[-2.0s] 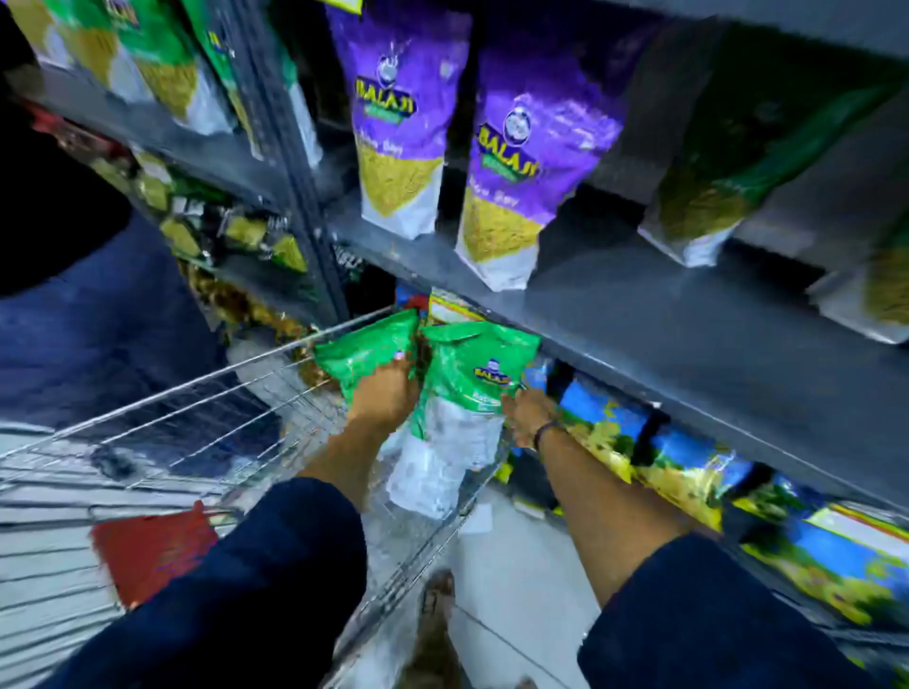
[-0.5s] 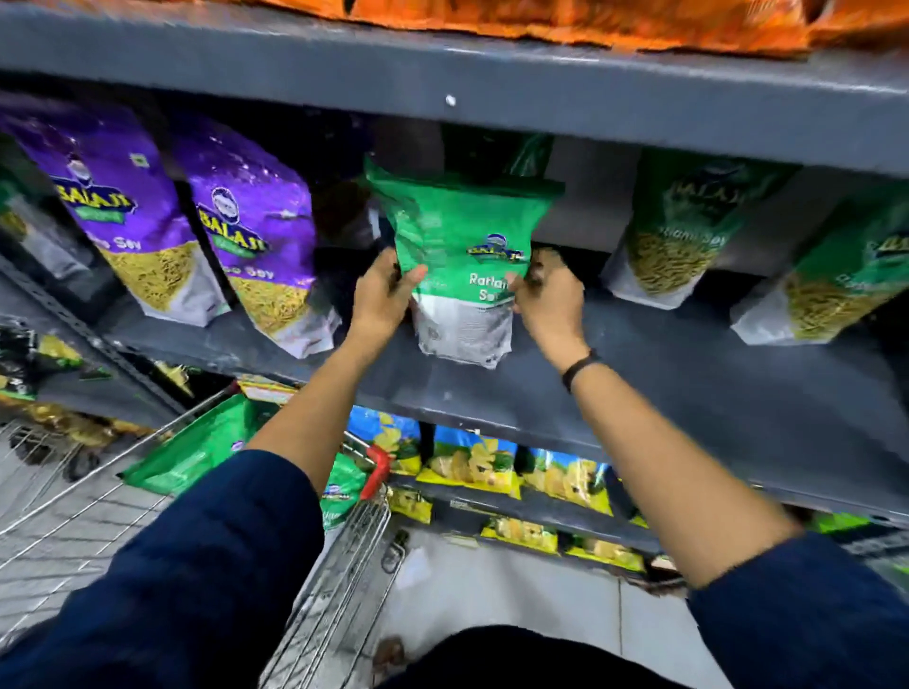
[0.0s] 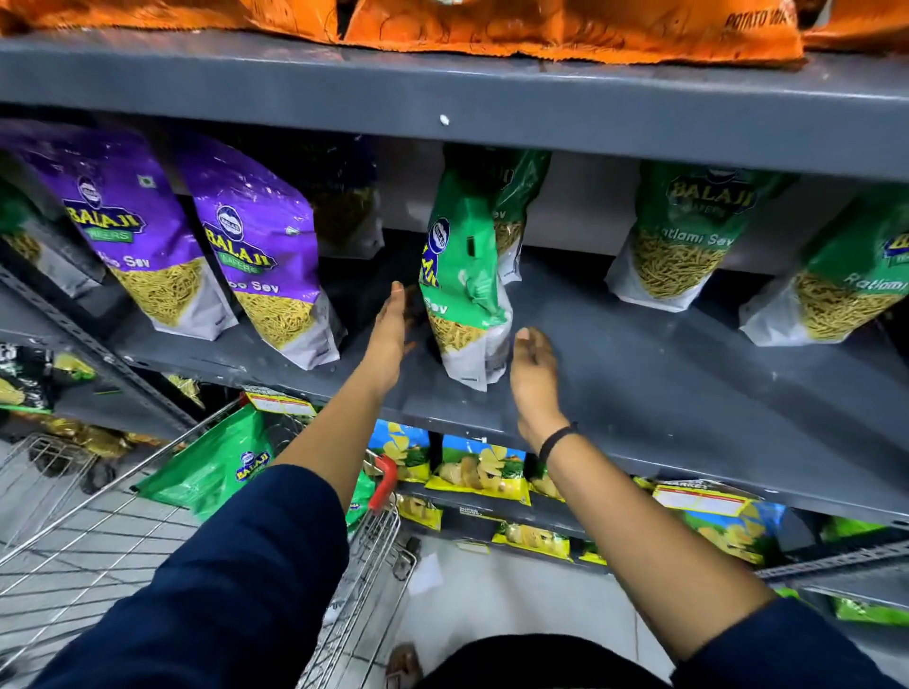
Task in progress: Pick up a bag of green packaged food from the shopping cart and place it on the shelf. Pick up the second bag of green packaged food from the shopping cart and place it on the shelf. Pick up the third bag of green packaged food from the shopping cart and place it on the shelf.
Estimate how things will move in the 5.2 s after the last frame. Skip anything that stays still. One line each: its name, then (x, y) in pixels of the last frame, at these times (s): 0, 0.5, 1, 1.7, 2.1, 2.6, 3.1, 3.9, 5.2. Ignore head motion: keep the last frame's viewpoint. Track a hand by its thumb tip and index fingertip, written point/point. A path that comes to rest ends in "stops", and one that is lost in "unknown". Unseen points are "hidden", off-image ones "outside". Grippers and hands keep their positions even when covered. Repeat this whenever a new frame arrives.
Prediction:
green Balaji snack bag: (466, 277) (480, 265) (471, 271) stops
green Balaji snack bag: (358, 497) (358, 497) (358, 497) (360, 510) (349, 508) (278, 454) (623, 317) (677, 307) (679, 284)
left hand: (402, 283)/(419, 293) (427, 292)/(436, 298) (287, 429)/(305, 439) (294, 532)/(289, 557) (271, 550)/(274, 547) (197, 523)/(187, 495) (567, 381)/(554, 355) (606, 292)/(616, 309) (379, 381)/(401, 391)
right hand: (516, 334)/(517, 330) (515, 322)/(510, 322) (409, 419)/(401, 413) (328, 502)/(325, 513) (314, 513)/(323, 515) (268, 460)/(288, 461) (672, 335)/(693, 343) (750, 345)/(725, 345) (541, 370)/(543, 381)

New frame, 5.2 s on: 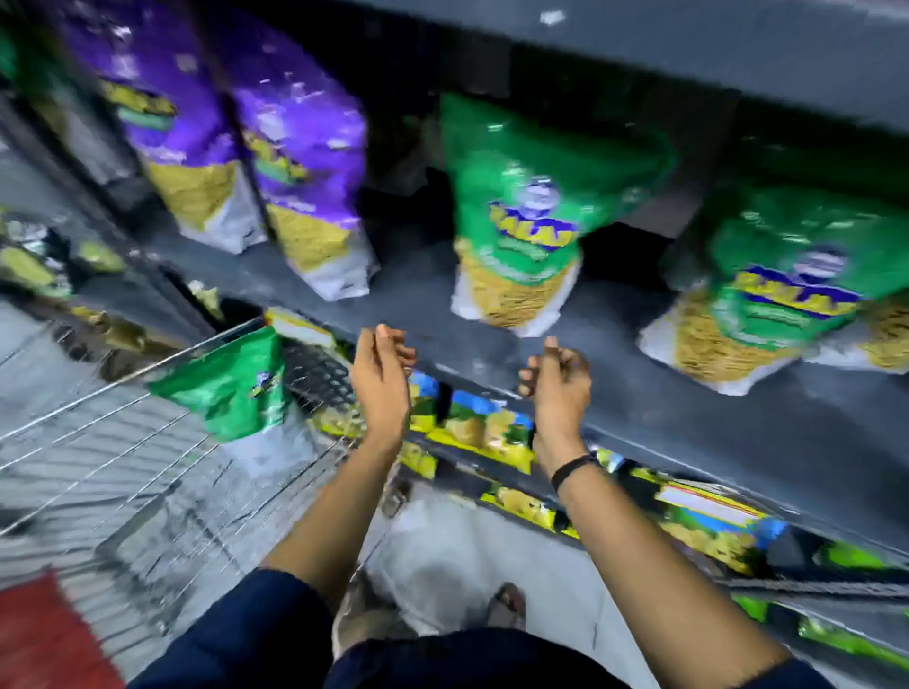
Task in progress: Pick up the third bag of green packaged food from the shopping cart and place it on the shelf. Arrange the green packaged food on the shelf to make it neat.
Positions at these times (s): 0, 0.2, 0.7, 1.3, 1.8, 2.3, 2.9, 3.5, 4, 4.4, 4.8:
green Balaji snack bag: (241, 398) (241, 398) (232, 403) (203, 442) (385, 418) outside outside outside outside outside outside
left hand: (389, 328)/(411, 342) (222, 397)/(249, 413) (213, 430)/(198, 420) (167, 467)/(150, 457) (341, 444)/(310, 408) (866, 442)/(811, 385) outside (903, 332)/(875, 329) outside/(869, 353) outside/(877, 374) (695, 390)/(695, 402)
right hand: (558, 344)/(559, 355) (369, 360)/(361, 366) (235, 387)/(247, 378) (217, 427)/(238, 406) (445, 408)/(449, 371) outside outside outside outside outside (824, 477)/(823, 482)

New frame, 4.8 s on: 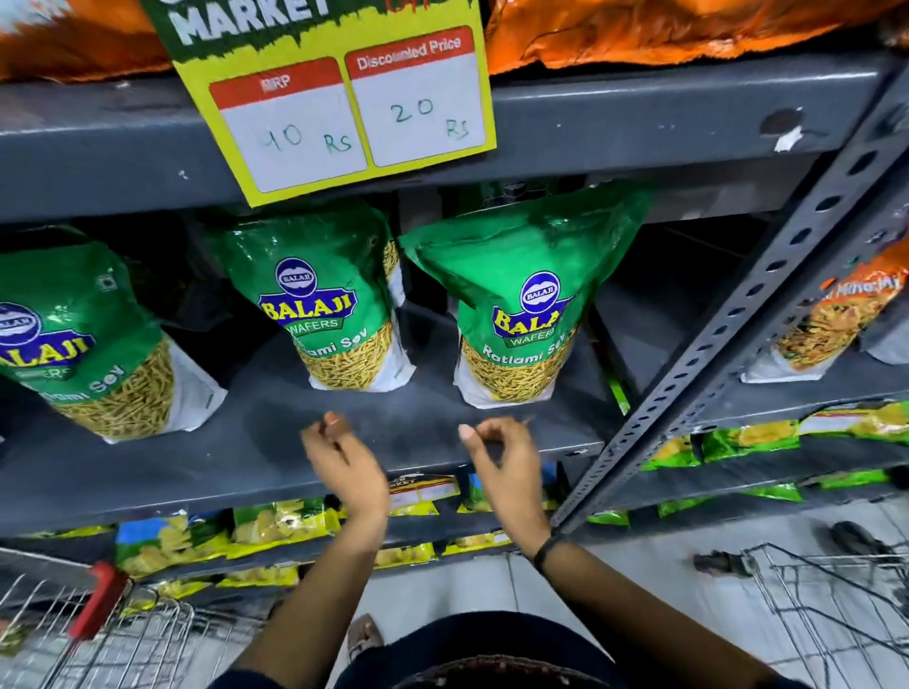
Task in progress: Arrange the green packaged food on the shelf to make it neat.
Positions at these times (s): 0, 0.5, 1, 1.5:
green Balaji snack bag: (320, 298) (320, 300) (308, 326) (340, 322)
left hand: (328, 410)/(344, 417) (295, 341)/(320, 341) (271, 389)/(291, 381) (111, 463)/(121, 461)
right hand: (458, 430)/(467, 432) (346, 382)/(373, 331) (341, 417)/(381, 366) (207, 477)/(252, 425)

